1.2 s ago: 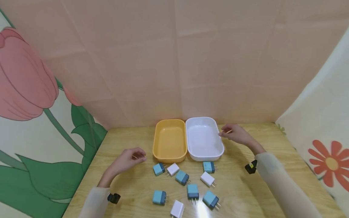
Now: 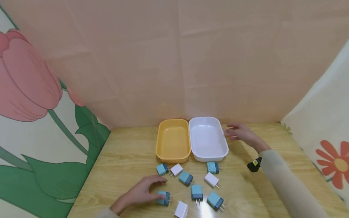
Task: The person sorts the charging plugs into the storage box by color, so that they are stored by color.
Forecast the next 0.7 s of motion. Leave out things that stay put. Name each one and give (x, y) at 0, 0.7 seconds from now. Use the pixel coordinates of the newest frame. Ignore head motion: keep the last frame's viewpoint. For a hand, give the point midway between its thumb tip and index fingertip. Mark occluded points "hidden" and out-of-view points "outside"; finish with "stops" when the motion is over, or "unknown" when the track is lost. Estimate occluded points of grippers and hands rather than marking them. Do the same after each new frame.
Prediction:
left hand: (172, 189) (172, 196)

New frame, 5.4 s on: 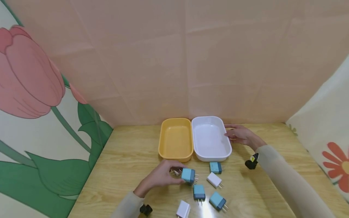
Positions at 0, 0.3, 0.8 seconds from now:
blue charging plug: (188, 175) (189, 171) (190, 160)
left hand: (193, 176) (194, 172) (196, 161)

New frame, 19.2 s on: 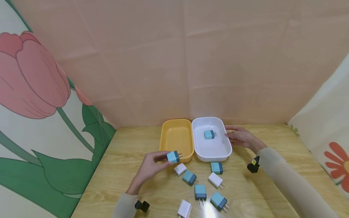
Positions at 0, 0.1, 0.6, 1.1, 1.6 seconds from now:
blue charging plug: (173, 157) (174, 156) (177, 151) (181, 144) (185, 137)
left hand: (178, 158) (179, 157) (182, 152) (185, 145) (190, 138)

